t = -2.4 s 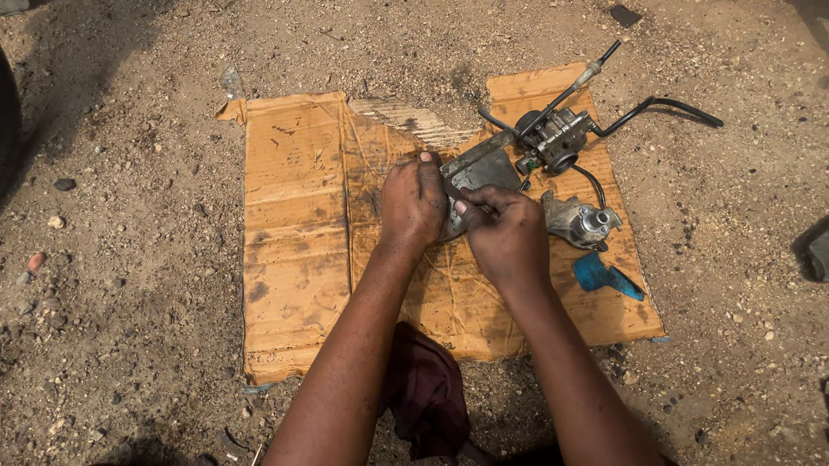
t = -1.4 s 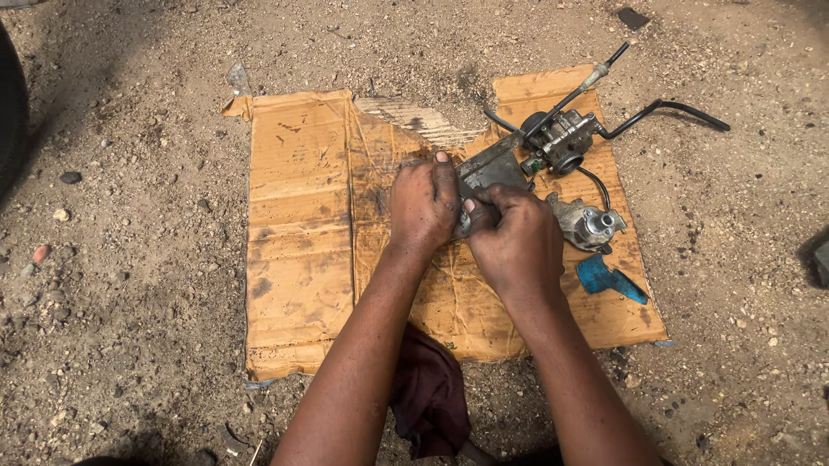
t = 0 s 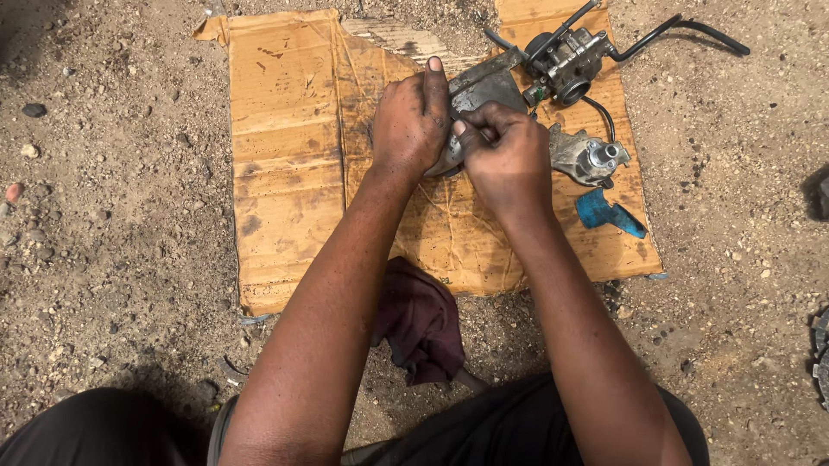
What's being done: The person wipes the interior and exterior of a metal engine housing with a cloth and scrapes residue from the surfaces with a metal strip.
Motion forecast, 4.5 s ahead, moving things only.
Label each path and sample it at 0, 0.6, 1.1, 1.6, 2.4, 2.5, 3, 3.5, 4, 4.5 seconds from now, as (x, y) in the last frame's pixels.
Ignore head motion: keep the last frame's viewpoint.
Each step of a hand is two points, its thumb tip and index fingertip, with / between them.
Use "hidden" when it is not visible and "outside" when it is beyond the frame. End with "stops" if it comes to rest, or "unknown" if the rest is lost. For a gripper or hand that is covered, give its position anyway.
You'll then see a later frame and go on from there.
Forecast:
gray metal engine housing: (477, 106) (484, 107) (481, 111) (476, 116) (477, 117) (477, 116) (479, 118) stops
serrated metal strip: (465, 122) (478, 112) (476, 114) (470, 117) (471, 114) (472, 115) (469, 115) (472, 116) (581, 109) (631, 88)
left hand: (438, 59)/(438, 113) (441, 80)/(442, 103) (423, 85)/(443, 92) (424, 90)/(438, 104) (426, 88)/(443, 112) (427, 87)/(444, 110) (424, 86)/(442, 114) (424, 87)/(440, 117) (423, 88)/(442, 117) (421, 91)/(443, 103)
right hand: (462, 129)/(465, 136) (484, 119)/(489, 129) (480, 127)/(482, 133) (478, 126)/(484, 127) (482, 128)/(486, 134) (473, 126)/(480, 133) (477, 126)/(483, 131) (474, 132)/(477, 140) (597, 67)/(630, 24) (599, 53)/(593, 35)

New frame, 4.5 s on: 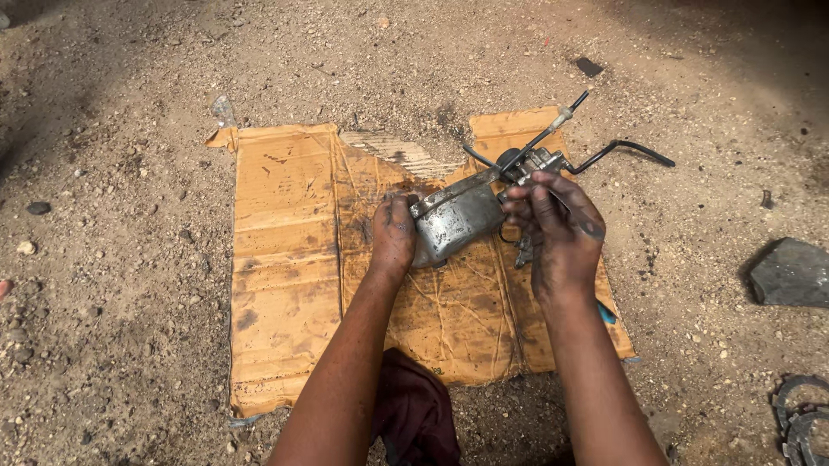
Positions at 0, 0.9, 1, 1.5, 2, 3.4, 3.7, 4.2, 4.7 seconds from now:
gray metal engine housing: (455, 220) (468, 225) (475, 224) (473, 231) (477, 228) (474, 230) (469, 226) stops
serrated metal strip: (567, 210) (565, 207) (598, 206) (559, 233) (577, 220) (536, 219) (533, 213) (541, 215) (613, 194)
left hand: (403, 196)/(421, 205) (435, 209)/(437, 227) (440, 212)/(441, 229) (445, 213)/(447, 234) (440, 208)/(441, 228) stops
right hand: (543, 186)/(537, 171) (539, 200)/(528, 211) (564, 204)/(556, 221) (550, 210)/(541, 227) (534, 207)/(521, 225) (516, 206)/(509, 226) (514, 208)/(507, 222) (519, 207)/(509, 224) (590, 188)/(586, 211)

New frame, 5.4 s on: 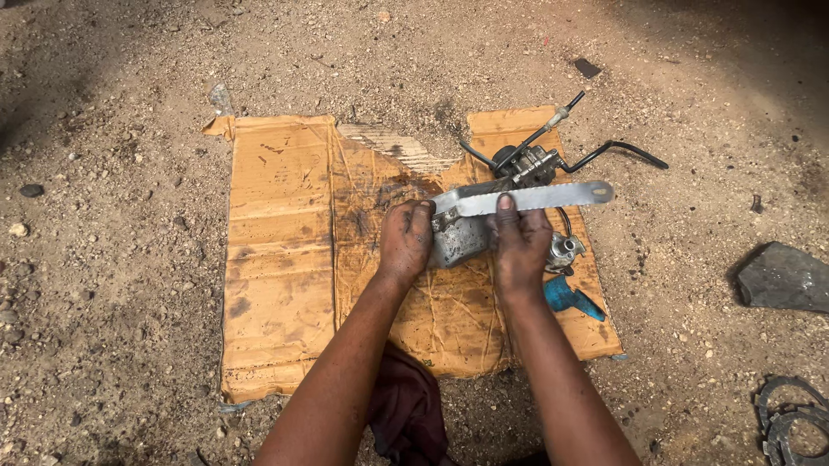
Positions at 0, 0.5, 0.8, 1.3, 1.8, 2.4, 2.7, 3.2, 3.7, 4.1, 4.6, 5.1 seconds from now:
gray metal engine housing: (464, 227) (462, 219) (461, 221) (466, 221) (465, 220) (460, 222) (458, 221) (355, 202) (384, 220) (408, 218) (424, 222) (425, 223)
serrated metal strip: (535, 198) (541, 197) (532, 194) (546, 202) (559, 195) (523, 212) (523, 202) (657, 198) (712, 202) (708, 185) (521, 253) (524, 271)
maroon cloth: (407, 408) (407, 408) (407, 408) (407, 408) (407, 408) (407, 408) (407, 408) (407, 408) (407, 408) (407, 408) (407, 408) (358, 402)
left hand: (430, 202)/(433, 227) (424, 199)/(429, 222) (430, 202)/(434, 223) (422, 201)/(429, 222) (425, 200)/(429, 224) (419, 200)/(425, 214) (419, 199)/(423, 217) (435, 152)/(417, 189) (418, 161)/(401, 183) (339, 188)/(362, 190) (391, 181)/(386, 214) (404, 185)/(399, 212)
right hand: (523, 187)/(517, 196) (524, 193)/(517, 197) (514, 188)/(506, 197) (508, 189)/(501, 200) (509, 192)/(502, 203) (489, 205)/(484, 225) (501, 196)/(497, 214) (610, 182)/(594, 198) (646, 184)/(636, 208) (638, 173)/(632, 199) (504, 263)/(516, 264) (385, 412)/(363, 361)

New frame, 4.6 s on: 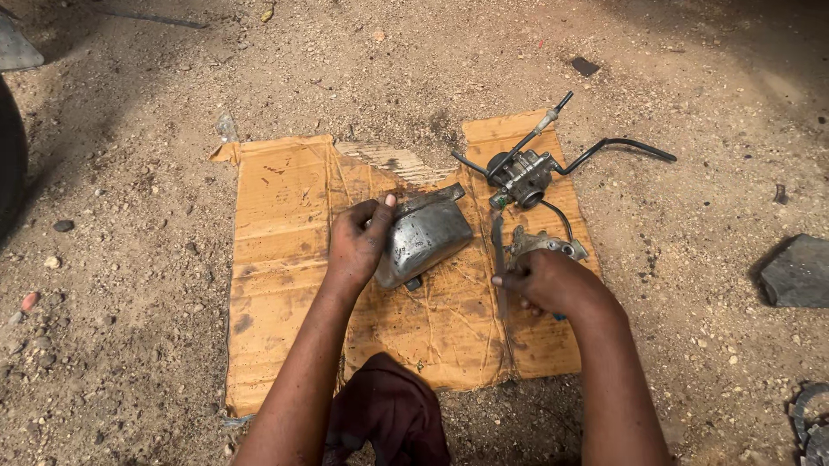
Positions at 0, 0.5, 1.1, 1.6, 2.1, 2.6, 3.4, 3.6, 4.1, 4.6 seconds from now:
gray metal engine housing: (418, 237) (420, 238) (430, 244) (420, 252) (429, 246) (447, 240) (450, 243) (449, 241) (437, 252) (436, 251)
serrated metal strip: (500, 265) (496, 283) (496, 283) (496, 283) (496, 283) (496, 283) (511, 297) (503, 274) (471, 180) (457, 197)
maroon cloth: (386, 413) (345, 418) (466, 183) (435, 191) (435, 238) (426, 255) (393, 334) stops
left hand: (382, 199)/(382, 230) (396, 202)/(395, 228) (402, 210)/(399, 247) (394, 206)/(395, 247) (388, 188)/(413, 221) (392, 184)/(413, 223) (388, 184)/(410, 222) (383, 182)/(408, 221) (390, 191)/(411, 228) (387, 194)/(410, 227)
right hand: (504, 276)/(518, 277) (382, 431)/(362, 378) (467, 200)/(470, 184) (435, 221)/(431, 224) (404, 283)/(402, 282) (425, 297)/(425, 248) (507, 299)/(522, 298) (515, 309)/(521, 303) (472, 175)/(485, 160) (445, 199)/(459, 198)

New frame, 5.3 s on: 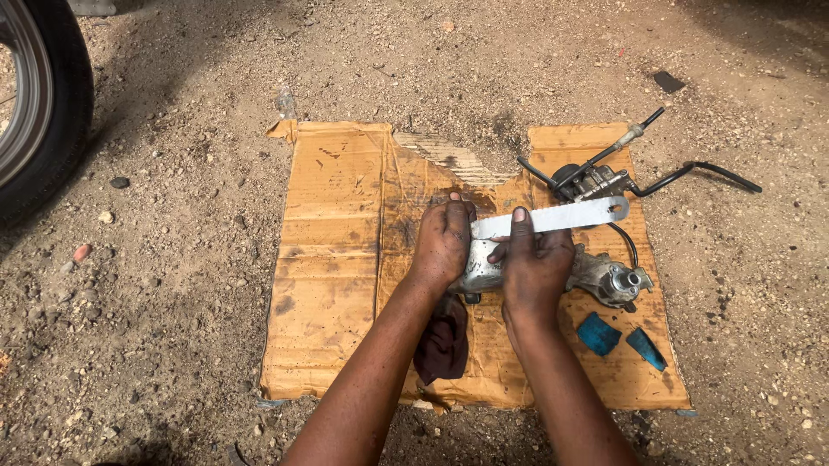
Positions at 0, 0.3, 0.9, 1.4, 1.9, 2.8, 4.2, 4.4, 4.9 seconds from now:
serrated metal strip: (549, 219) (565, 223) (532, 205) (536, 203) (530, 206) (548, 210) (511, 209) (540, 205) (625, 181)
left hand: (455, 196)/(469, 228) (450, 191)/(461, 229) (444, 195)/(462, 222) (444, 192)/(460, 210) (446, 196)/(465, 214) (443, 198)/(460, 212) (437, 198)/(460, 214) (439, 199)/(461, 220) (434, 197)/(458, 229)
right hand: (521, 211)/(522, 213) (541, 207)/(540, 207) (500, 206)/(500, 222) (508, 197)/(509, 212) (518, 199)/(507, 217) (526, 196)/(515, 233) (489, 208)/(488, 233) (505, 203)/(499, 225) (593, 184)/(601, 174)

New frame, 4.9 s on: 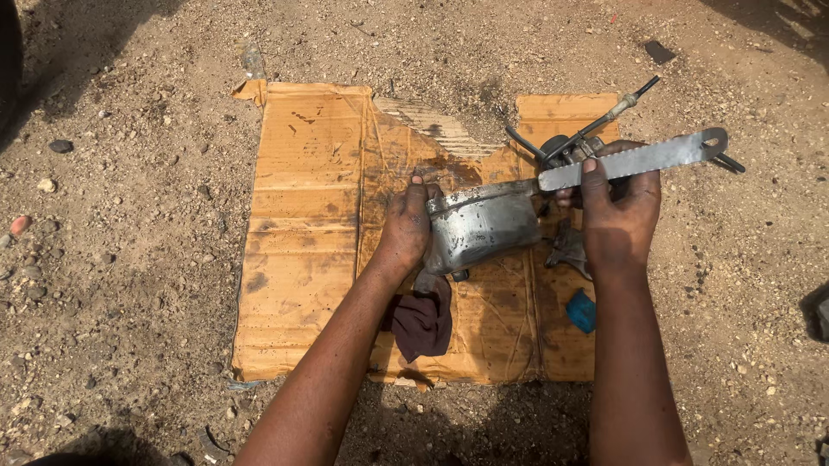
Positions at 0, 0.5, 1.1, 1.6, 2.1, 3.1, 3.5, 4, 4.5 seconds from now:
gray metal engine housing: (479, 228) (484, 228) (487, 234) (488, 233) (492, 233) (492, 237) (484, 243) stops
serrated metal strip: (632, 160) (513, 306) (604, 217) (586, 204) (634, 191) (607, 194) (551, 194) (576, 192) (565, 194)
left hand: (420, 175)/(445, 208) (418, 172)/(443, 214) (420, 178)/(446, 215) (426, 187)/(451, 210) (432, 190)/(454, 203) (437, 190)/(456, 205) (440, 190)/(456, 207) (445, 189)/(461, 204) (448, 194)/(465, 208)
right hand: (589, 163)/(597, 152) (495, 265)/(490, 237) (567, 211)/(573, 205) (555, 193)/(559, 189) (593, 186)/(599, 183) (554, 192)/(557, 190) (526, 200)/(536, 189) (533, 198)/(542, 196) (535, 202)/(542, 197)

